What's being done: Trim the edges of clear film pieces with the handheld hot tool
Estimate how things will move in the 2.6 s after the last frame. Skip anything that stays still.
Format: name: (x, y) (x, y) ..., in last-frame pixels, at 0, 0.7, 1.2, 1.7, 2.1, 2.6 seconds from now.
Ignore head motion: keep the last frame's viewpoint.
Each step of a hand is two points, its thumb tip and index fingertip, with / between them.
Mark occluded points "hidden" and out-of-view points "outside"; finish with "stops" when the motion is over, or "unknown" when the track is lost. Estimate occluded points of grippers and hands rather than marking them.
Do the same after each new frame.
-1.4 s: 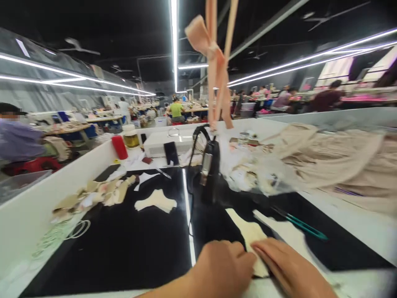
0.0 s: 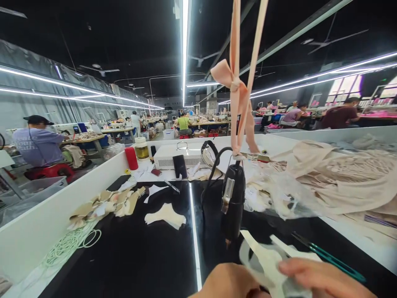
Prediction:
clear film piece: (264, 263) outside (195, 297) (194, 293) (193, 292) (191, 283)
left hand: outside (229, 293)/(221, 283) (200, 278)/(194, 271) (194, 273)/(188, 270) (190, 273)/(186, 270) (187, 256)/(191, 258)

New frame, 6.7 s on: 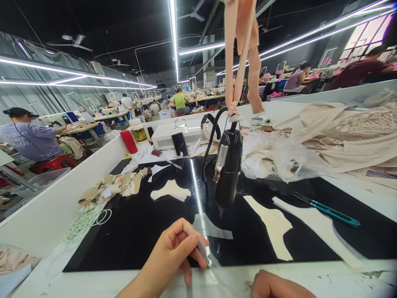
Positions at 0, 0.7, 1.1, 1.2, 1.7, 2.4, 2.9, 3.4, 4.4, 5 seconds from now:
clear film piece: (226, 280) (221, 273) (216, 265) (216, 260) (209, 232) (206, 229) (206, 229) (205, 227) (206, 224) (212, 230)
left hand: (203, 232)/(193, 246) outside (208, 251)/(208, 247) (212, 247)/(211, 247) (205, 229)/(202, 231) (198, 232)/(197, 235) (197, 231)/(196, 234) (197, 224)/(198, 234) (210, 235)/(209, 232) (214, 241)/(210, 234)

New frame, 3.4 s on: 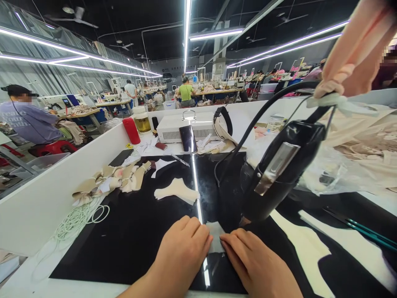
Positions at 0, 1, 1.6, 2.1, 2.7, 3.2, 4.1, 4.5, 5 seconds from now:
black handheld hot tool: (282, 171) (282, 171) (282, 171) (271, 165) (258, 177) (258, 176) (249, 179) (243, 178) (309, 190)
clear film piece: (215, 237) (217, 233) (225, 243) (229, 249) stops
clear film piece: (215, 237) (217, 233) (225, 243) (229, 249) stops
left hand: (206, 233)/(206, 244) (222, 249)/(220, 242) (232, 260)/(222, 246) (234, 270)/(222, 252) (237, 270)/(223, 250) (233, 269)/(223, 251) (234, 268)/(222, 253) (236, 270)/(224, 253) (232, 267)/(228, 250)
right hand: (231, 243)/(225, 249) (233, 243)/(224, 245) (265, 242)/(260, 225) (235, 180)/(244, 175) (226, 189)/(237, 181) (224, 186)/(233, 181) (222, 186)/(229, 180) (216, 185)/(224, 181) (257, 202)/(276, 182)

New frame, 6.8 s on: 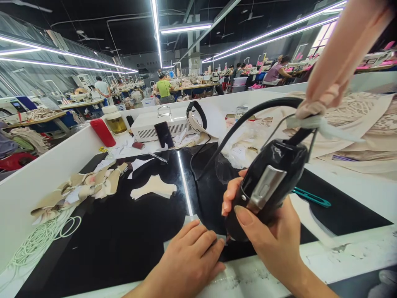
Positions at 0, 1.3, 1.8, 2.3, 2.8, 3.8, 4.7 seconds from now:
black handheld hot tool: (267, 189) (197, 186) (194, 191) (192, 192) (194, 191) (194, 192) (219, 172)
clear film piece: (192, 223) (190, 250) (190, 251) (188, 253) (188, 254) (182, 250) (195, 233)
clear film piece: (192, 223) (190, 250) (190, 251) (188, 253) (188, 254) (182, 250) (195, 233)
left hand: (229, 264)/(225, 241) (176, 262)/(180, 246) (175, 259)/(181, 254) (172, 270)/(179, 259) (174, 271)/(180, 262) (168, 260)/(178, 248) (186, 241)/(193, 219)
right hand: (226, 199)/(241, 187) (164, 211)/(178, 189) (161, 215)/(175, 192) (161, 215)/(173, 191) (161, 213)/(171, 192) (162, 212)/(172, 194) (192, 185)/(204, 175)

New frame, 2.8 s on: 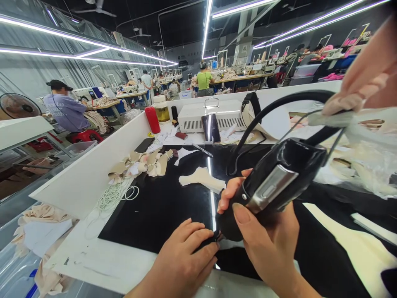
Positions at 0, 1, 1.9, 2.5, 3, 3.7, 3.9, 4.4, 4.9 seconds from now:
black handheld hot tool: (273, 187) (271, 188) (299, 176) (279, 170) (277, 175) (284, 178) (277, 183) (276, 187) (280, 183)
clear film piece: (228, 244) (221, 239) (234, 229) (234, 228) (233, 230) (231, 234) (229, 235) (227, 237) (230, 235)
clear film piece: (228, 244) (221, 239) (234, 229) (234, 228) (233, 230) (231, 234) (229, 235) (227, 237) (230, 235)
left hand: (215, 253)/(219, 248) (209, 242)/(217, 236) (224, 233)/(234, 216) (226, 249)/(236, 218) (223, 255)/(235, 217) (223, 264)/(235, 222) (224, 264)/(235, 221) (224, 263)/(242, 221) (224, 264)/(237, 225)
right hand: (227, 199)/(243, 182) (225, 198)/(241, 184) (256, 182)/(271, 175) (241, 178)/(255, 172) (238, 180)/(252, 171) (242, 189)/(254, 175) (238, 194)/(248, 181) (235, 197)/(248, 177) (238, 192)/(252, 174)

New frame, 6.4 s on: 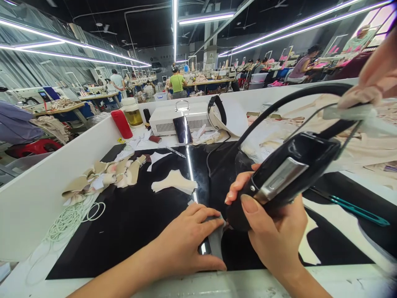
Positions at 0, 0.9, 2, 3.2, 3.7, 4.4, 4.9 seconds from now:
black handheld hot tool: (282, 178) (299, 200) (306, 213) (294, 194) (281, 186) (285, 194) (290, 206)
left hand: (230, 280)/(229, 223) (226, 281)/(226, 232) (226, 280)/(225, 230) (217, 244)/(223, 237) (220, 265)/(227, 244) (218, 270)/(228, 242) (219, 271)/(228, 240)
right hand: (236, 190)/(252, 176) (251, 213)/(255, 194) (256, 233)/(259, 211) (244, 211)/(258, 185) (240, 194)/(256, 181) (241, 206)/(254, 185) (243, 220)/(255, 192)

